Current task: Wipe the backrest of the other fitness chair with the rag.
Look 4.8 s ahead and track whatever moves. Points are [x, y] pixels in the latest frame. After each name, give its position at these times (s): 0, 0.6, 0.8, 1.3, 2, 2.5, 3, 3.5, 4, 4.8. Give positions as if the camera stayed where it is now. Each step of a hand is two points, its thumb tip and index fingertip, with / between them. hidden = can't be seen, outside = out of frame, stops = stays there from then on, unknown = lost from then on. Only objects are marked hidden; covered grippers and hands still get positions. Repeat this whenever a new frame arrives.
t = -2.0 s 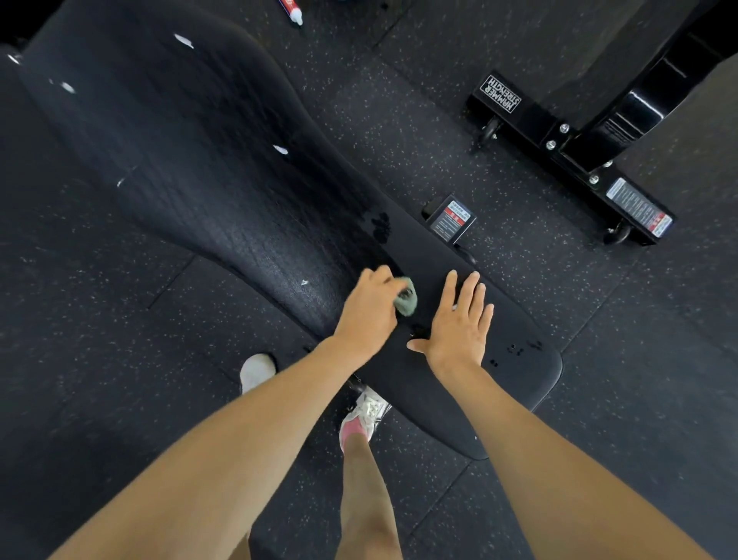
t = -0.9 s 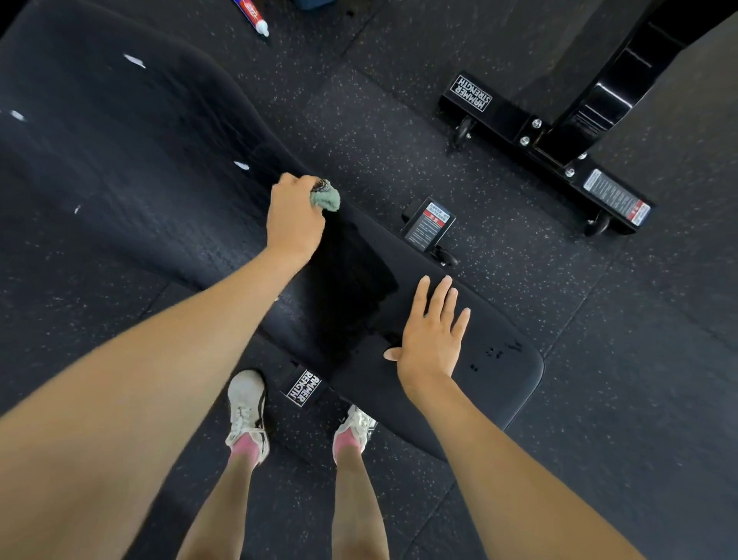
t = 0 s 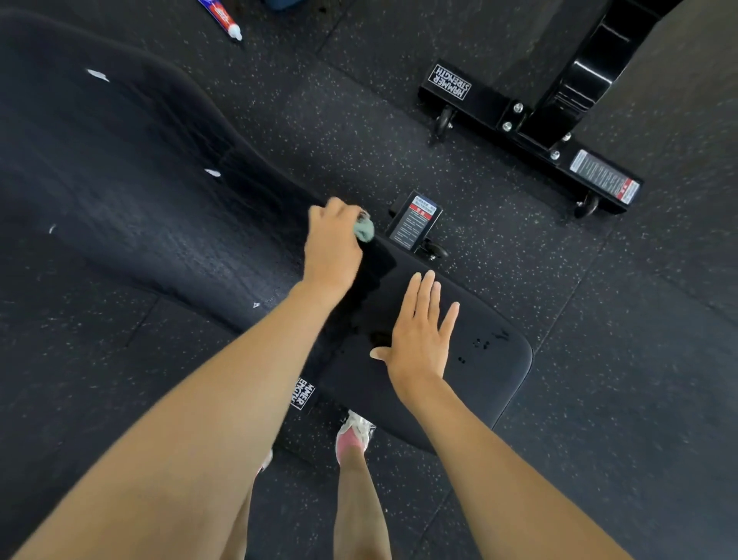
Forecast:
green rag: [363, 227] [358, 238] [430, 280] [377, 266] [369, 284] [414, 330] [415, 354] [356, 342] [315, 345] [311, 369]
left hand: [344, 234]/[355, 210] [343, 247]/[349, 222] [415, 294]/[422, 264] [360, 279]/[369, 252] [354, 303]/[362, 273] [393, 340]/[409, 313] [396, 360]/[412, 334] [337, 353]/[348, 326] [300, 361]/[305, 333] [295, 387]/[300, 358]
right hand: [372, 342]/[425, 275] [404, 364]/[465, 300] [416, 367]/[478, 302] [413, 375]/[470, 316] [412, 374]/[473, 317] [418, 371]/[471, 320] [421, 375]/[466, 323] [418, 374]/[466, 321] [421, 406]/[460, 324] [439, 418]/[480, 377]

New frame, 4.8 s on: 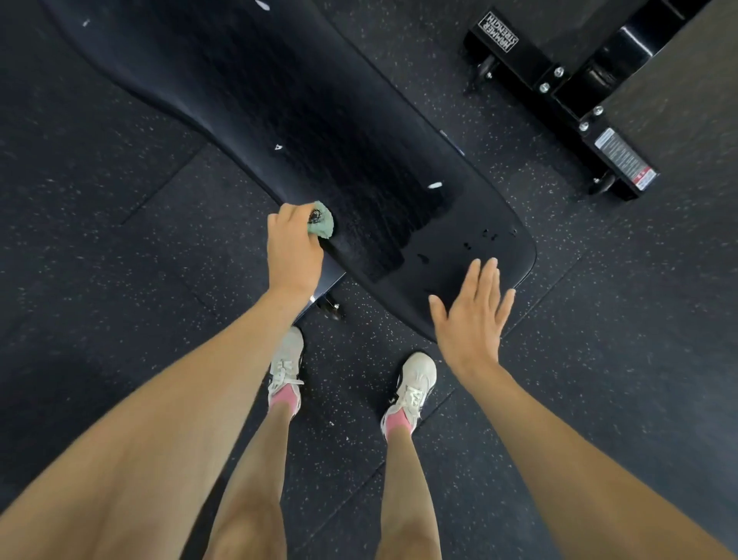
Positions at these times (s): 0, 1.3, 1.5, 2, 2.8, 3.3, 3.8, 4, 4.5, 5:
green rag: [321, 221] [491, 359] [428, 272] [492, 334] [502, 311] [448, 214] [521, 299] [471, 192] [520, 256] [466, 148]
left hand: [302, 232]/[312, 207] [478, 382]/[491, 354] [412, 292]/[420, 261] [476, 356]/[490, 332] [483, 331]/[500, 307] [435, 226]/[436, 197] [499, 307]/[522, 283] [458, 204]/[463, 174] [501, 274]/[513, 244] [452, 158]/[454, 131]
right hand: [435, 293]/[483, 260] [514, 316]/[508, 267] [518, 310]/[507, 269] [524, 308]/[508, 269] [530, 300]/[519, 263] [546, 303]/[540, 259] [560, 293]/[544, 264] [554, 287]/[538, 261] [555, 289]/[539, 266] [561, 258]/[536, 263]

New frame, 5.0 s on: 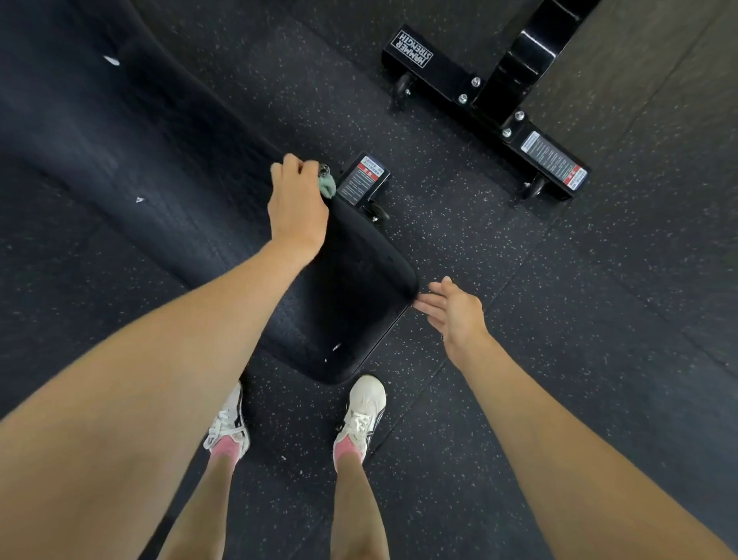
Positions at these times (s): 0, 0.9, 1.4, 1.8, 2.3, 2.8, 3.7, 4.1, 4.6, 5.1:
green rag: [326, 182] [382, 324] [343, 354] [312, 382] [299, 194] [316, 296] [282, 263] [122, 180] [158, 242] [101, 149]
left hand: [312, 195]/[312, 167] [363, 326]/[388, 305] [324, 347]/[355, 346] [295, 375]/[325, 375] [276, 194]/[292, 177] [304, 286]/[328, 277] [260, 258]/[287, 250] [96, 191]/[115, 166] [139, 269]/[151, 244] [75, 161]/[91, 140]
right hand: [441, 283]/[425, 288] [447, 315]/[422, 322] [382, 352]/[377, 344] [377, 352]/[382, 341] [363, 303]/[378, 261] [345, 286]/[360, 242] [331, 279]/[346, 243] [218, 254]/[230, 209] [197, 254]/[212, 207] [195, 232]/[210, 189]

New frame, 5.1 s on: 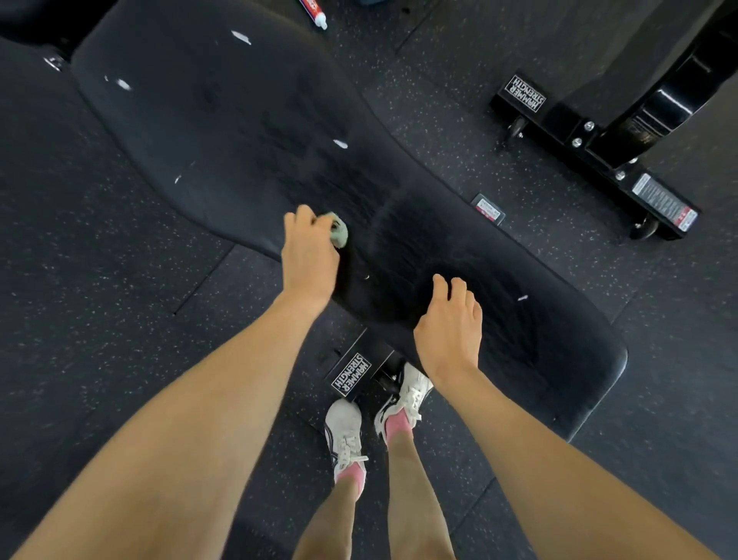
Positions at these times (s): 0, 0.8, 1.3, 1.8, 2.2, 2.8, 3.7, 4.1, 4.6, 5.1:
green rag: [337, 231] [397, 205] [358, 154] [256, 75] [245, 40] [243, 31] [185, 141] [196, 200] [190, 192] [167, 169]
left hand: [317, 244]/[326, 222] [374, 206]/[395, 193] [338, 166]/[348, 149] [237, 81]/[251, 63] [222, 44]/[237, 33] [215, 18]/[245, 19] [157, 150]/[184, 131] [168, 204]/[195, 188] [166, 206]/[185, 183] [142, 180]/[159, 163]
right hand: [431, 313]/[443, 270] [430, 233]/[428, 194] [411, 217]/[417, 181] [341, 144]/[358, 111] [285, 101]/[306, 66] [266, 101]/[285, 65] [244, 158]/[254, 120] [226, 195]/[230, 153] [235, 203]/[240, 169] [235, 199]/[241, 168]

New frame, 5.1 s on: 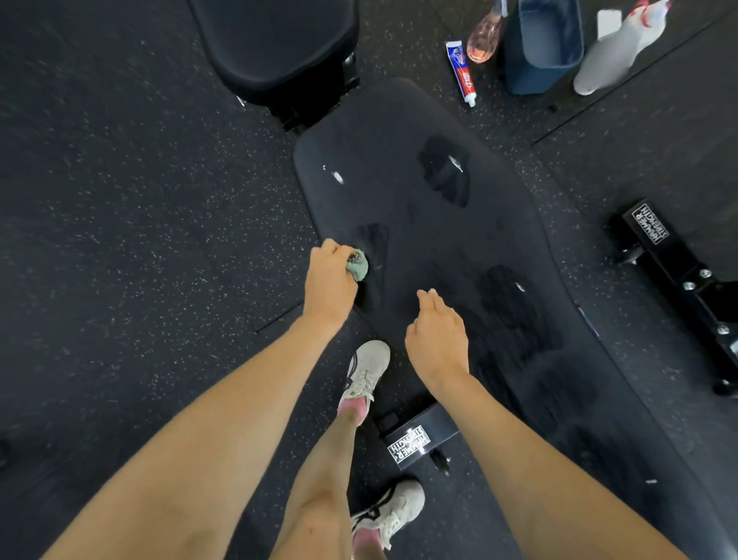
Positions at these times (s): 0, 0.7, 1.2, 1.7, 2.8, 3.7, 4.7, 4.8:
green rag: [356, 264] [336, 182] [344, 205] [334, 138] [342, 194] [353, 197] [434, 236] [445, 240]
left hand: [334, 271]/[349, 255] [315, 191]/[326, 175] [316, 228]/[330, 211] [316, 138]/[318, 128] [324, 201]/[330, 193] [332, 198]/[344, 186] [431, 220]/[440, 223] [442, 225]/[451, 227]
right hand: [419, 319]/[425, 284] [386, 234]/[408, 191] [370, 238]/[404, 177] [371, 240]/[403, 178] [371, 240]/[404, 177] [369, 231]/[403, 177] [454, 247]/[445, 214] [464, 259]/[452, 219]

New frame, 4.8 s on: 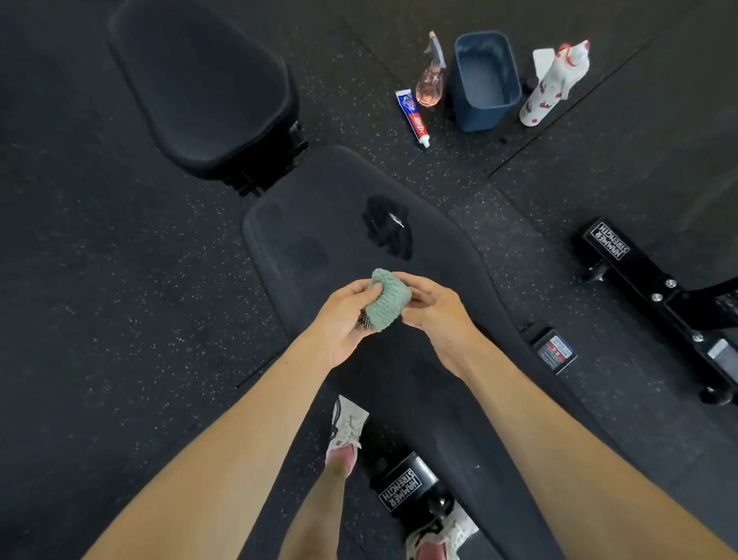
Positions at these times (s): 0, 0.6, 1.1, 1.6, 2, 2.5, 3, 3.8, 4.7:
green rag: [385, 300] [403, 300] [392, 250] [404, 210] [409, 243] [415, 258] [408, 227] [415, 260] [418, 264]
left hand: [380, 286]/[391, 285] [405, 297]/[404, 275] [399, 256]/[390, 244] [382, 219]/[391, 199] [391, 242]/[407, 230] [393, 257]/[410, 241] [384, 230]/[397, 214] [396, 250]/[418, 240] [383, 273]/[404, 257]
right hand: [404, 318]/[389, 280] [413, 289]/[420, 300] [405, 256]/[410, 243] [421, 283]/[445, 242] [428, 289]/[455, 238] [434, 294]/[453, 240] [437, 297]/[454, 240] [443, 296]/[453, 240] [450, 296]/[453, 240]

